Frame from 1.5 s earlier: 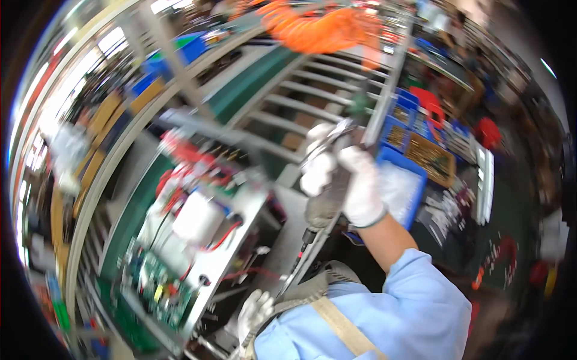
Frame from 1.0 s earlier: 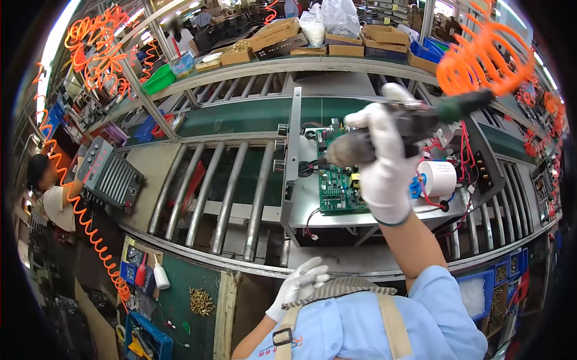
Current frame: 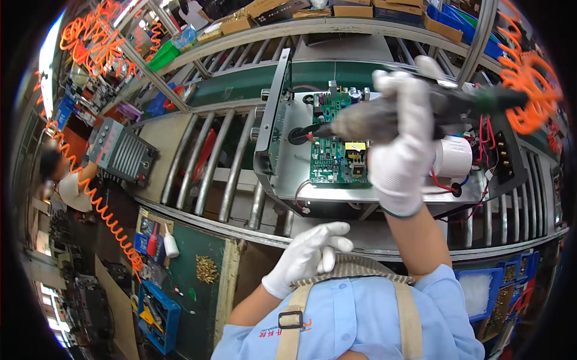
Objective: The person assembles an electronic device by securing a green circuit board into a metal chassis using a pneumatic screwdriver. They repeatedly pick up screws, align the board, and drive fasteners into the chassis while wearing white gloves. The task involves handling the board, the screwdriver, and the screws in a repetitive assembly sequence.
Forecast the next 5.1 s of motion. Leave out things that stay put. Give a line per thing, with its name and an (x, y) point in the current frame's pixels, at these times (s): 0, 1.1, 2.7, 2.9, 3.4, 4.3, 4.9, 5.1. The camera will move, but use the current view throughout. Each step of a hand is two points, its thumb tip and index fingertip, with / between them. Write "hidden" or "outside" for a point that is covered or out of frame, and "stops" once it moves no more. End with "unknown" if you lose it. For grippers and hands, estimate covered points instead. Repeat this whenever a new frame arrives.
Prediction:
black pneumatic screwdriver: (410, 114) (382, 120) (460, 209) (460, 211) (470, 211) (499, 149) (482, 133) (475, 121)
small brass screw: hidden hidden (336, 229) (338, 227) (338, 226) (385, 186) (380, 178) (379, 177)
left hand: (319, 228)/(342, 228) (290, 227)/(310, 221) (327, 221)/(337, 228) (330, 220)/(338, 229) (332, 217)/(337, 226) (339, 189)/(337, 174) stops
right hand: (409, 86)/(414, 61) (374, 92)/(390, 72) (504, 192)/(497, 151) (500, 196)/(493, 149) (509, 222)/(495, 136) (520, 126)/(502, 87) (485, 108)/(470, 71) (464, 99)/(441, 61)

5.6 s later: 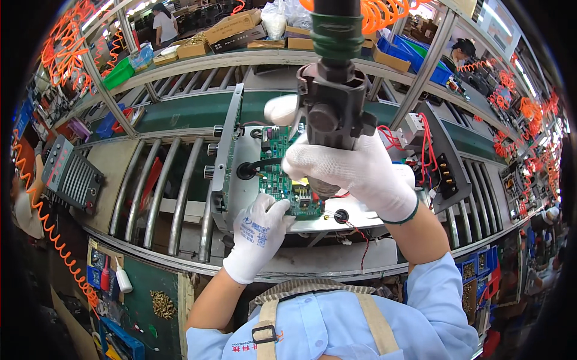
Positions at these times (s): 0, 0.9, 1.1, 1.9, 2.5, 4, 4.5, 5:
black pneumatic screwdriver: (330, 130) (356, 131) (368, 131) (347, 133) (396, 147) (449, 226) (438, 224) (434, 224)
small brass screw: hidden hidden hidden hidden hidden (333, 261) (320, 261) (319, 266)
left hand: (289, 221)/(286, 208) (287, 220)/(283, 207) (287, 219)/(283, 207) (288, 220)/(284, 206) (257, 259)/(280, 258) (326, 264)/(332, 251) (314, 261)/(320, 250) (311, 265)/(321, 256)
right hand: (289, 155)/(286, 122) (344, 122)/(331, 77) (423, 96)/(351, 57) (310, 156)/(311, 122) (374, 138)/(379, 101) (469, 221)/(464, 175) (458, 218)/(449, 168) (455, 229)/(445, 176)

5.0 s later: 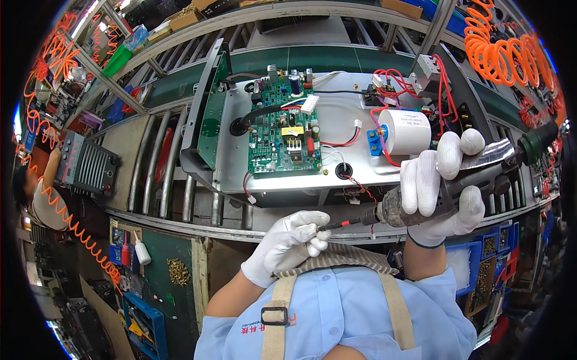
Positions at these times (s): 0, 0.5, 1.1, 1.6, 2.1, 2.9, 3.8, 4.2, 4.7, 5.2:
black pneumatic screwdriver: (451, 187) (450, 180) (448, 207) (438, 177) (382, 105) (307, 82) (174, 78) (352, 143) (430, 322) outside
small brass screw: (319, 229) (307, 216) (306, 212) (295, 206) (238, 179) (220, 178) hidden hidden hidden hidden
left hand: (309, 228)/(322, 217) (290, 211)/(292, 194) (294, 210)/(303, 198) (282, 208)/(284, 188) (257, 202)/(250, 184) (252, 199)/(245, 191) (256, 177)/(254, 170) (237, 226)/(237, 217) (308, 295)/(315, 300) (365, 303)/(362, 299)
right hand: (479, 197)/(466, 121) (483, 171)/(471, 116) (474, 223)/(483, 149) (476, 164)/(463, 114) (421, 72)/(382, 18) (298, 50)/(286, 11) (149, 103)/(143, 79) (446, 144)/(352, 4) (444, 320)/(460, 297) outside/(468, 351)

